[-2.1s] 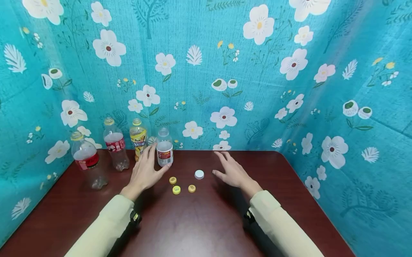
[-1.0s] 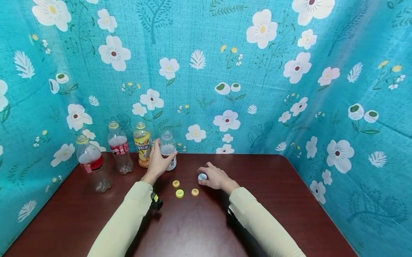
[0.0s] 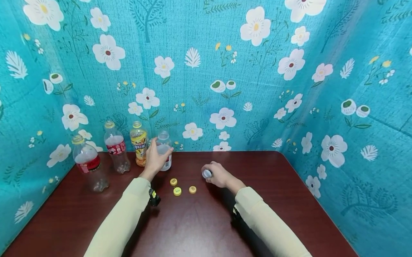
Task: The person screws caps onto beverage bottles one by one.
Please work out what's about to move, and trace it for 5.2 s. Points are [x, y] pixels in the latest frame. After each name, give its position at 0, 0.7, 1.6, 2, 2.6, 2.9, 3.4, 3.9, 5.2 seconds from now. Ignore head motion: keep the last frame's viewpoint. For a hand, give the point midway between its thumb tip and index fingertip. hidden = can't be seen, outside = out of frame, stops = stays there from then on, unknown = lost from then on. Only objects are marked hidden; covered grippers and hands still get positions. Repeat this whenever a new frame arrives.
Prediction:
small clear bottle with white and red label: [164, 151] [161, 156] [160, 161] [161, 164] [160, 168] [161, 168] [162, 171] [167, 173] [177, 181]
white bottle cap: [207, 173] [210, 166] [211, 164] [211, 162] [210, 163] [208, 163] [205, 159] [199, 157] [192, 159]
left hand: [168, 142] [165, 146] [167, 153] [167, 155] [168, 160] [168, 161] [170, 163] [174, 167] [187, 175]
right hand: [207, 176] [210, 168] [213, 165] [212, 164] [208, 164] [207, 165] [205, 162] [198, 159] [192, 161]

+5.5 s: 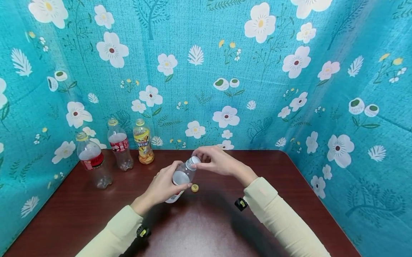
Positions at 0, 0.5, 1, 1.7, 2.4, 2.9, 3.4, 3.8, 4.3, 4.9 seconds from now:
right hand: [195, 164] [195, 166] [203, 161] [194, 165] [199, 162] [194, 168] [192, 166] [192, 170] stops

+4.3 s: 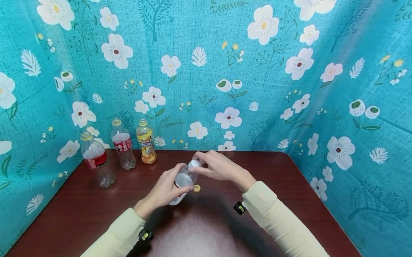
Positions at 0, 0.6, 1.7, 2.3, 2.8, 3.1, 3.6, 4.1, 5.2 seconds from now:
small clear bottle with white and red label: [183, 182] [183, 182] [180, 180] [172, 163] [174, 151] [178, 147] [180, 148] stops
white bottle cap: [194, 166] [193, 167] [188, 163] [174, 146] [176, 133] [177, 132] [179, 131] stops
left hand: [194, 178] [194, 177] [191, 174] [178, 156] [180, 142] [182, 140] [183, 140] [184, 137] [154, 130]
right hand: [195, 169] [193, 171] [192, 166] [203, 170] [205, 182] [202, 185] [198, 186] [195, 192] [189, 188]

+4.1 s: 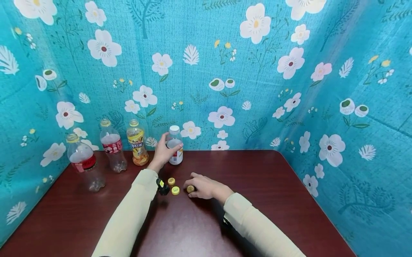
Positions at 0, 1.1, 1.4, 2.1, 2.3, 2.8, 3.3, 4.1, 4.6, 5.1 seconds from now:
iced tea bottle with yellow label: [137, 143] [137, 143] [137, 143] [139, 142] [139, 142] [139, 142] [143, 144] [145, 153] stops
bright yellow bottle cap: [175, 191] [175, 191] [175, 191] [178, 191] [178, 191] [186, 184] [193, 175] [200, 169] [203, 167] [204, 165]
left hand: [177, 138] [145, 130] [141, 130] [139, 129] [140, 129] [139, 128] [145, 129] [151, 137] [150, 139] [150, 140]
right hand: [189, 193] [182, 189] [176, 192] [178, 196] [178, 195] [186, 187] [194, 178] [201, 171] [203, 170] [205, 168]

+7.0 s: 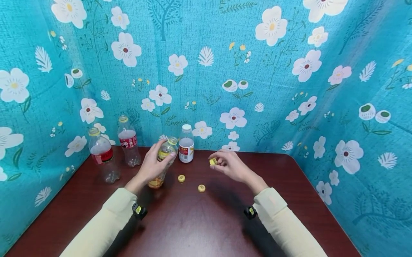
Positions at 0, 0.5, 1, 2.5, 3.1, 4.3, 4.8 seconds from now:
iced tea bottle with yellow label: [164, 162] [169, 167] [175, 171] [187, 177] stops
bright yellow bottle cap: [212, 162] [209, 159] [206, 152] [203, 156] stops
left hand: [174, 147] [181, 152] [187, 155] [202, 165] stops
right hand: [213, 164] [209, 161] [207, 154] [204, 158] stops

